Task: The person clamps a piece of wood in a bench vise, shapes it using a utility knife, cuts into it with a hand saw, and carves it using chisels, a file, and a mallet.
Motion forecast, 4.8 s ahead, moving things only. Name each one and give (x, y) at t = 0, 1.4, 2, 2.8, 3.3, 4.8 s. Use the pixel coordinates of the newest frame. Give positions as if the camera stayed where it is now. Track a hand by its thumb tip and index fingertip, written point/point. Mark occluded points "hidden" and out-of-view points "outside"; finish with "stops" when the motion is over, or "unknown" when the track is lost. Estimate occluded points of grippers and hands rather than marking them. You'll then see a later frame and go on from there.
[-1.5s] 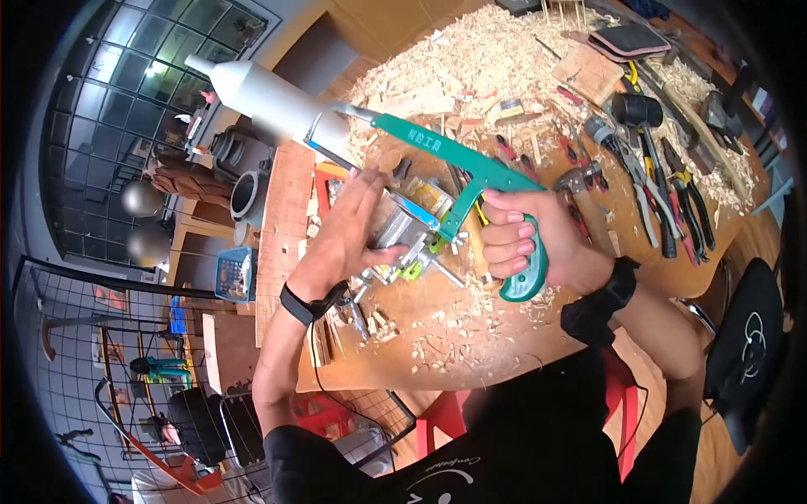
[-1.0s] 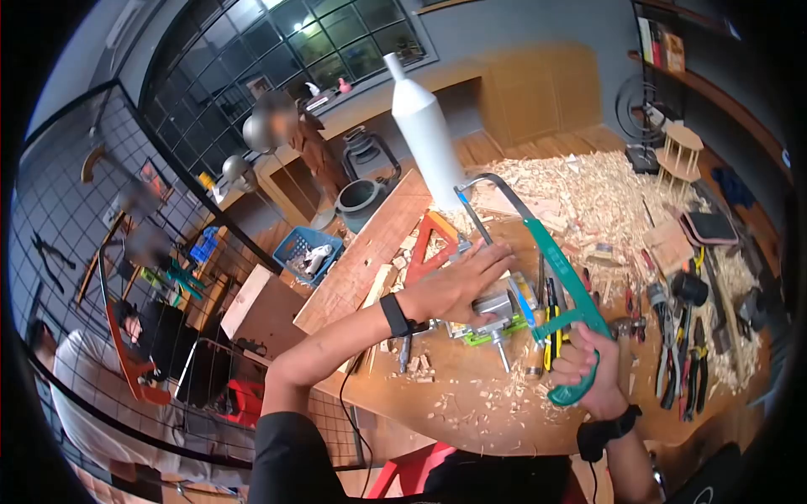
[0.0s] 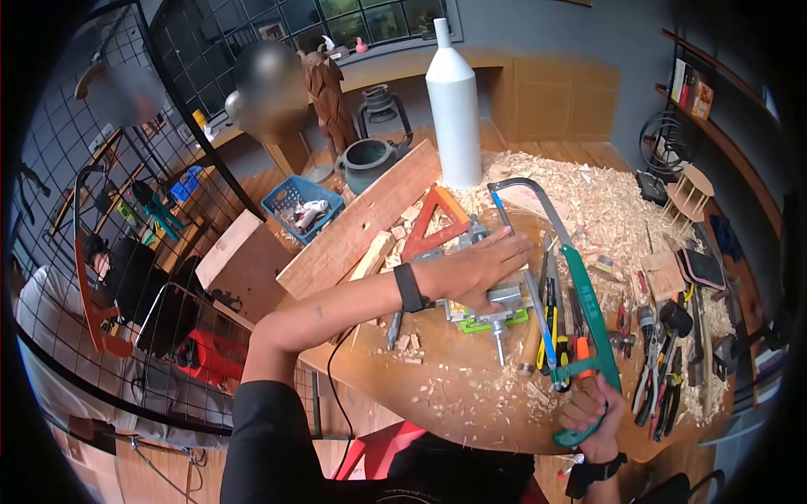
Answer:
green hacksaw: (577, 280) (591, 298) (584, 312) (603, 363) (601, 346) (672, 317)
left hand: (499, 305)/(533, 251) (502, 305)/(542, 255) (501, 304)/(541, 264) (506, 316)/(543, 254) (506, 306)/(535, 260) (545, 250)/(524, 251)
right hand: (601, 372)/(605, 402) (584, 337)/(589, 370) (582, 355)/(583, 390) (603, 451)/(600, 477) (603, 406)/(604, 437) (651, 344)/(643, 363)

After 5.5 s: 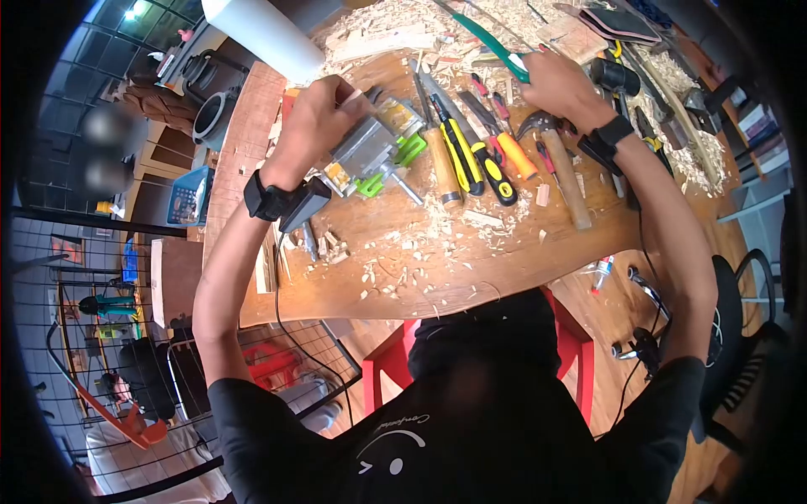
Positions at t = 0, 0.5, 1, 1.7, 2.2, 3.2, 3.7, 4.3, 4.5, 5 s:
green hacksaw: (479, 34) (483, 38) (491, 43) (498, 53) stops
wooden-handled chisel: (430, 126) (430, 126) (430, 126) (436, 140) (496, 92) (475, 122) (472, 110) (472, 114) (470, 108) (470, 104)
small pale wood piece: (351, 101) (351, 108) (349, 120) (345, 127) (345, 133) (346, 135) (349, 136) (350, 136) stops
left hand: (365, 101)/(350, 100) (359, 106)/(351, 103) (356, 128)/(350, 115) (354, 137)/(351, 121) (353, 141)/(351, 128) (356, 150)/(350, 129) (362, 152)/(351, 128) (374, 142)/(351, 132) stops
right hand: (522, 80)/(536, 77) (501, 92)/(534, 78) (517, 79)/(541, 77) (429, 203)/(454, 201) (536, 157)/(543, 144) (530, 132)/(526, 102) (532, 117)/(530, 88) (532, 122)/(526, 89) (525, 114)/(519, 81) (516, 110)/(513, 78)

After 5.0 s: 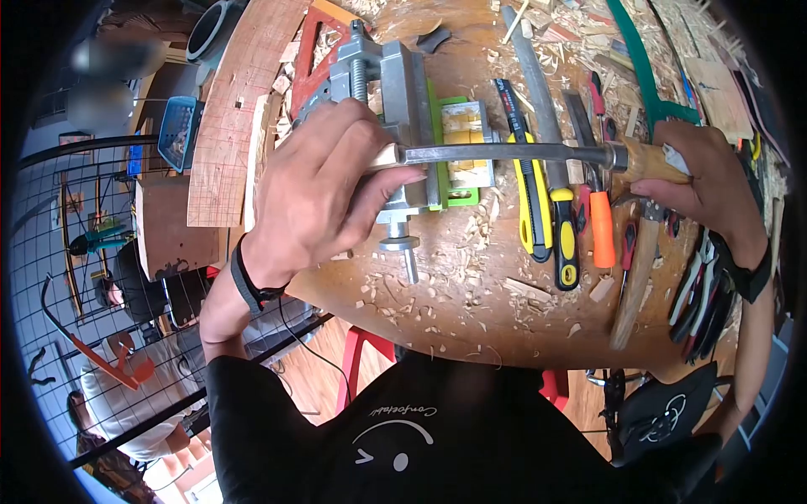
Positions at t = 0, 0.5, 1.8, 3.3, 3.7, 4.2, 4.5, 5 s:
wooden-handled chisel: (586, 154) (584, 156) (605, 177) (596, 217) (591, 191) (581, 170) (587, 150) (589, 154)
small pale wood piece: (382, 156) (398, 156) (386, 158) (366, 164) (370, 159) (372, 159) (375, 158) (349, 164)
left hand: (410, 176)/(383, 149) (408, 178)/(377, 154) (398, 185)/(374, 150) (379, 186)/(388, 136) (384, 178)/(384, 138) (385, 170)/(384, 140) (386, 172)/(382, 138) (344, 187)/(323, 162)
right hand: (639, 196)/(660, 143) (634, 201)/(651, 147) (659, 201)/(688, 170) (681, 248)/(704, 217) (676, 200)/(697, 193) (674, 174)/(714, 169) (669, 160)/(716, 159) (666, 171)/(710, 148)

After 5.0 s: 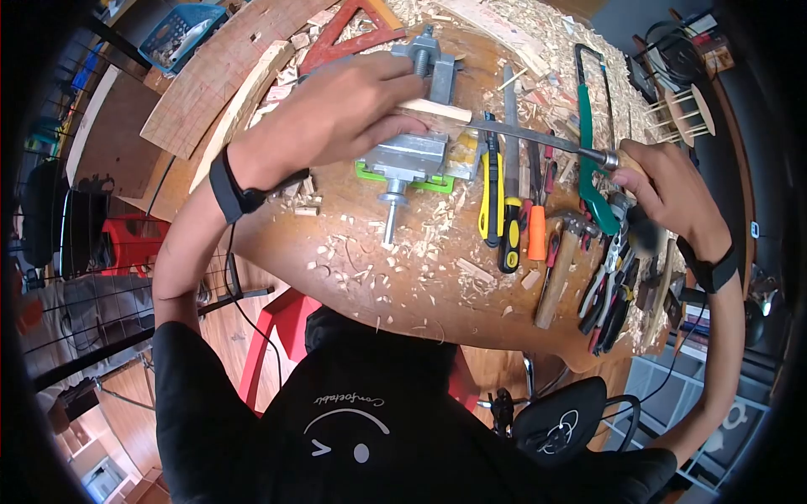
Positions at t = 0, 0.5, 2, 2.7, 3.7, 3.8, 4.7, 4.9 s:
wooden-handled chisel: (586, 152) (580, 161) (586, 142) (553, 158) (578, 151) (610, 131) (512, 245) (513, 240)
small pale wood piece: (431, 112) (442, 114) (444, 121) (444, 119) (452, 118) (459, 118) (404, 142) (400, 139)
left hand: (416, 126)/(407, 101) (420, 125)/(408, 103) (426, 133)/(406, 109) (430, 136)/(410, 113) (436, 132)/(445, 108) (450, 131)/(460, 108) (413, 181)/(402, 130) (413, 193)/(395, 121)
right hand: (612, 174)/(632, 175) (589, 187)/(599, 157) (609, 170)/(633, 152) (567, 184)/(576, 174) (587, 202)/(600, 191) (598, 187)/(606, 180) (538, 285)/(554, 260) (534, 282)/(550, 254)

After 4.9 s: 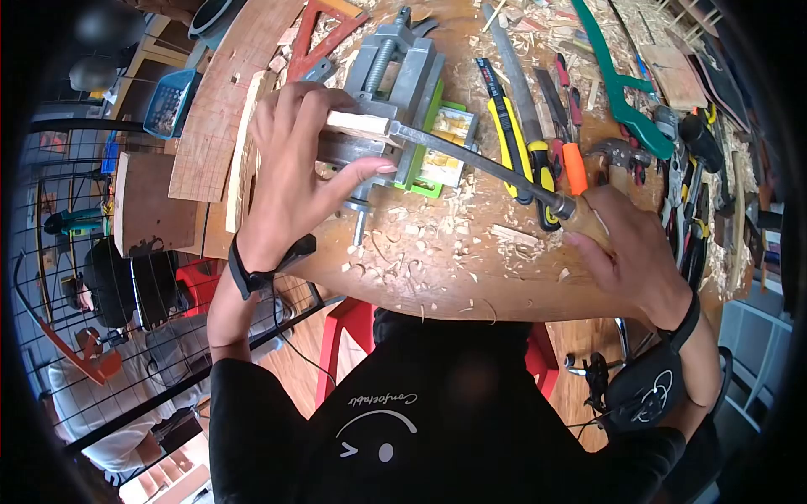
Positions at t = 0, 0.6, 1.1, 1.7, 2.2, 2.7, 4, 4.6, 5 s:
wooden-handled chisel: (536, 192) (540, 183) (554, 174) (553, 169) (566, 174) (682, 167) (628, 183) (622, 171) (637, 154)
small pale wood piece: (356, 123) (358, 125) (370, 124) (372, 119) (359, 120) (356, 127) (357, 142) (356, 133) (362, 129)
left hand: (392, 173)/(344, 108) (410, 156)/(341, 117) (419, 163)/(343, 113) (420, 160)/(341, 111) (398, 156)/(334, 108) (365, 145)/(345, 110) (349, 157)/(336, 133) (353, 152)/(344, 118) (359, 146)/(348, 106)
right hand: (574, 238)/(585, 199) (577, 233)/(595, 181) (575, 216)/(606, 180) (564, 211)/(584, 168) (589, 219)/(603, 190) (642, 260)/(643, 226) (624, 231)/(637, 219) (619, 211)/(638, 199) (633, 184)/(650, 188)

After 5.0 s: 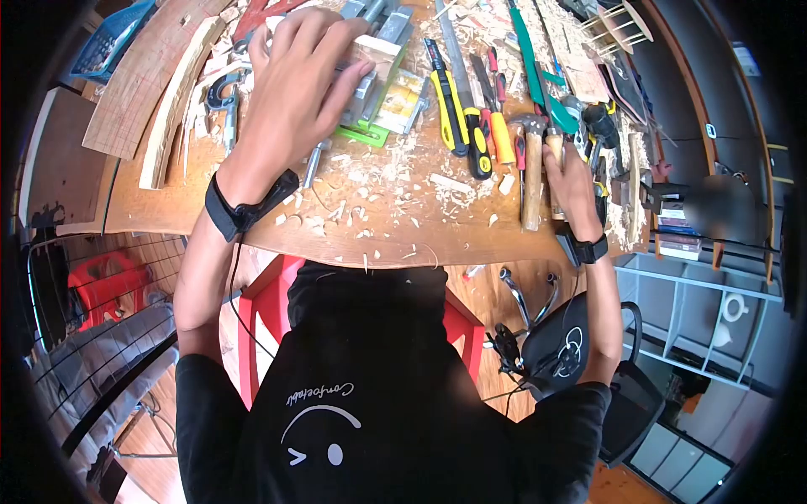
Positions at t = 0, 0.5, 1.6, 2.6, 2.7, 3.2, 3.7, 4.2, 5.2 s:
orange-handled chisel: (497, 113) (497, 113) (508, 123) (487, 131) (487, 130) (491, 121) (508, 121) (485, 123) (502, 142)
left hand: (364, 65)/(367, 29) (363, 61)/(367, 28) (363, 65)/(366, 27) (399, 84)/(361, 33) (398, 83)/(359, 34) (399, 86)/(361, 32) (397, 85)/(361, 33) (399, 89)/(362, 33) (405, 104)/(363, 32)
right hand: (548, 147)/(560, 153) (537, 134)/(552, 140) (494, 151)/(505, 149) (484, 146)/(492, 133) (483, 144)/(492, 133) (483, 140)/(493, 119) (493, 136)/(520, 131) (471, 133)/(484, 129) (514, 129)/(494, 167)

